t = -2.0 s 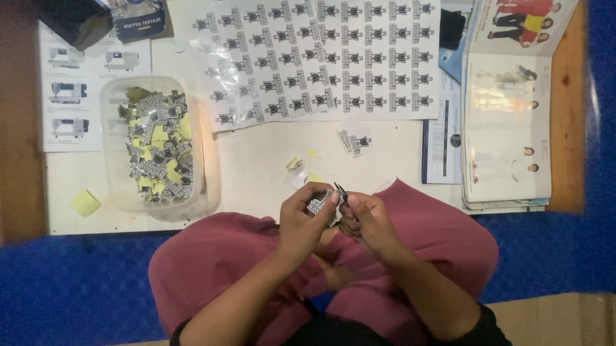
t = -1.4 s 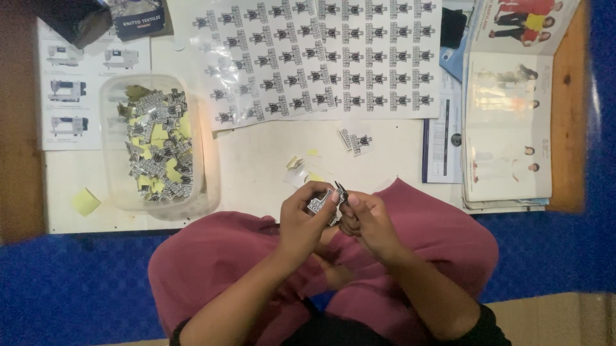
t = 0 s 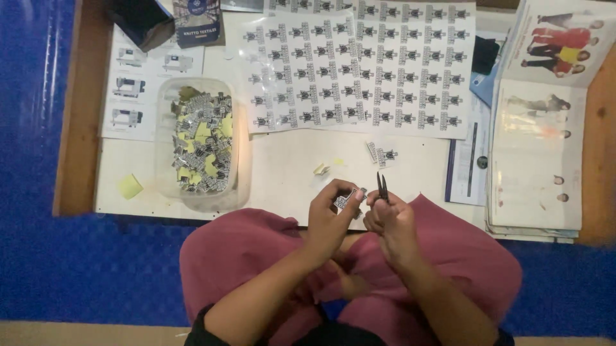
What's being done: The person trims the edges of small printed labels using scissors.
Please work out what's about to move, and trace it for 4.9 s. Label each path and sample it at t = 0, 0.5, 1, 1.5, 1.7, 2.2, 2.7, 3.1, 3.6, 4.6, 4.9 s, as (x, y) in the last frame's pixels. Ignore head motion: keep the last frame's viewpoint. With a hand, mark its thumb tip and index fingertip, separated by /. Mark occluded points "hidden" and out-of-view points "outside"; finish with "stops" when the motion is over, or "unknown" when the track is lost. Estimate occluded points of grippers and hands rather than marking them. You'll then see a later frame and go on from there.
black thread snips: (383, 190) (387, 194) (392, 194) (387, 196) (386, 199) (381, 203) (376, 191) (410, 179) (462, 172) (423, 179) (431, 189)
small trimmed printed label: (349, 200) (362, 208) (360, 204) (357, 207) (356, 208) (347, 202) (177, 144) hidden hidden hidden hidden
rectangular printed logo label: (384, 156) (384, 156) (384, 156) (384, 156) (384, 156) (384, 156) (384, 156) (384, 156) (385, 157) (387, 182) (385, 190)
left hand: (360, 192)/(358, 192) (367, 198)/(362, 198) (361, 218)/(356, 201) (355, 217)/(350, 200) (354, 216)/(352, 204) (354, 211)/(349, 195) (180, 148)/(174, 141) (247, 156)/(237, 144) (382, 175)/(378, 148) (386, 187)/(375, 180) (373, 196)/(370, 185)
right hand: (380, 194)/(368, 204) (370, 198)/(370, 199) (373, 198)/(374, 199) (368, 200)/(370, 202) (368, 198)/(369, 202) (361, 199)/(362, 202) (365, 189)/(361, 194) (409, 173)/(392, 183) (471, 161)/(462, 162) (407, 172)/(403, 174) (408, 182)/(406, 181)

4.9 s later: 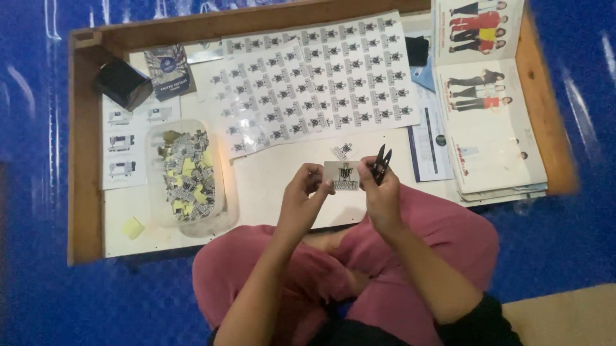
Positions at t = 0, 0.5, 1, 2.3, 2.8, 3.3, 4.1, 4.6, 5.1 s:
black thread snips: (380, 166) (366, 164) (353, 176) (358, 155) (364, 163) (359, 165) (359, 166) (339, 179) (360, 173)
rectangular printed logo label: (342, 176) (329, 181) (328, 180) (322, 164) (328, 168) (320, 165) (329, 166) (310, 156) (332, 165)
left hand: (330, 182)/(327, 174) (324, 186)/(321, 183) (323, 182)/(320, 181) (318, 169)/(317, 161) (321, 176)/(318, 170) (327, 175)/(323, 180) (324, 176)/(321, 177) (313, 174)/(312, 179) (328, 185)/(324, 188)
right hand: (359, 164)/(360, 165) (355, 158)/(346, 172) (351, 176)/(350, 180) (352, 156)/(348, 169) (344, 167)/(345, 167) (338, 169)/(340, 171) (338, 169)/(345, 174) (345, 170)/(325, 180) (340, 176)/(345, 179)

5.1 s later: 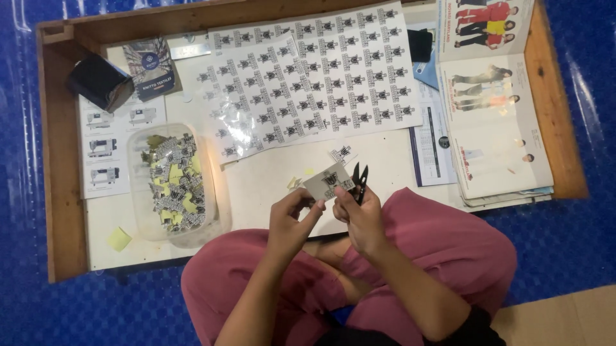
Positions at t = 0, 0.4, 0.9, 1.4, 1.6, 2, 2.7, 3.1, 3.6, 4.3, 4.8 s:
black thread snips: (359, 185) (328, 212) (326, 215) (331, 225) (330, 225) (322, 210) (326, 208) (332, 215) stops
rectangular printed logo label: (329, 183) (300, 178) (323, 187) (329, 198) (328, 197) (286, 177) (311, 181) (325, 188) (325, 190) (326, 192) (328, 195)
left hand: (325, 201)/(320, 203) (300, 200)/(296, 203) (318, 209)/(311, 213) (321, 218)/(313, 223) (320, 219)/(312, 224) (287, 203)/(286, 210) (308, 204)/(304, 210) (320, 210)/(317, 216) (322, 211)/(317, 218) (321, 213)/(314, 222) (322, 217)/(315, 224)
right hand: (338, 188)/(344, 190) (331, 203)/(317, 219) (328, 209)/(328, 227) (335, 215)/(337, 234) (333, 216)/(339, 235) (320, 217)/(311, 215) (327, 202)/(331, 224) (332, 206)/(336, 227) (329, 209)/(338, 228) (328, 210)/(341, 229) (331, 215)/(343, 225)

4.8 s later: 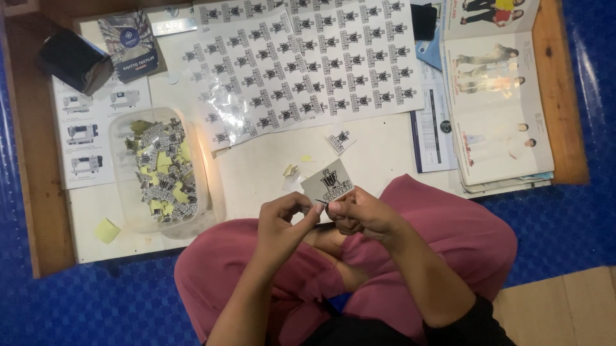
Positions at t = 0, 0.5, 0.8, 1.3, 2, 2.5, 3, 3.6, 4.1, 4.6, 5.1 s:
black thread snips: (327, 206) (328, 205) (329, 203) (329, 204) (328, 203) (327, 201) (331, 202) (340, 207) (337, 204) (332, 206) (328, 203)
left hand: (321, 208)/(313, 215) (326, 207)/(318, 214) (325, 206)/(316, 214) (323, 206)/(314, 213) (322, 203)/(315, 207) (310, 195)/(309, 194) (316, 201)/(312, 198) (317, 203)/(314, 199) (309, 203)/(308, 198) (316, 204)/(314, 199) (315, 203)/(309, 203)
right hand: (330, 204)/(342, 215) (331, 204)/(342, 216) (330, 200)/(346, 216) (327, 199)/(344, 217) (325, 197)/(339, 215) (325, 194)/(340, 211) (328, 197)/(346, 217) (337, 197)/(341, 216) (320, 207)/(329, 211) (334, 202)/(340, 225) (332, 201)/(339, 218)

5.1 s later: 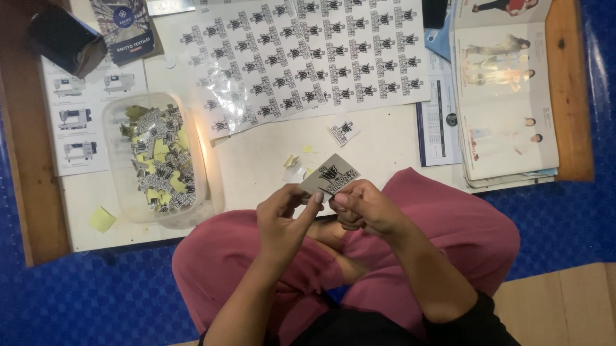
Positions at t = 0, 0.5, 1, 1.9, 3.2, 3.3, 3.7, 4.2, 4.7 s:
right hand: (335, 195)/(343, 212) (337, 191)/(340, 209) (341, 190)/(338, 209) (336, 191)/(344, 209) (331, 193)/(354, 215) (329, 194)/(353, 216) (320, 205)/(339, 212) (335, 195)/(343, 217) (335, 194)/(340, 213)

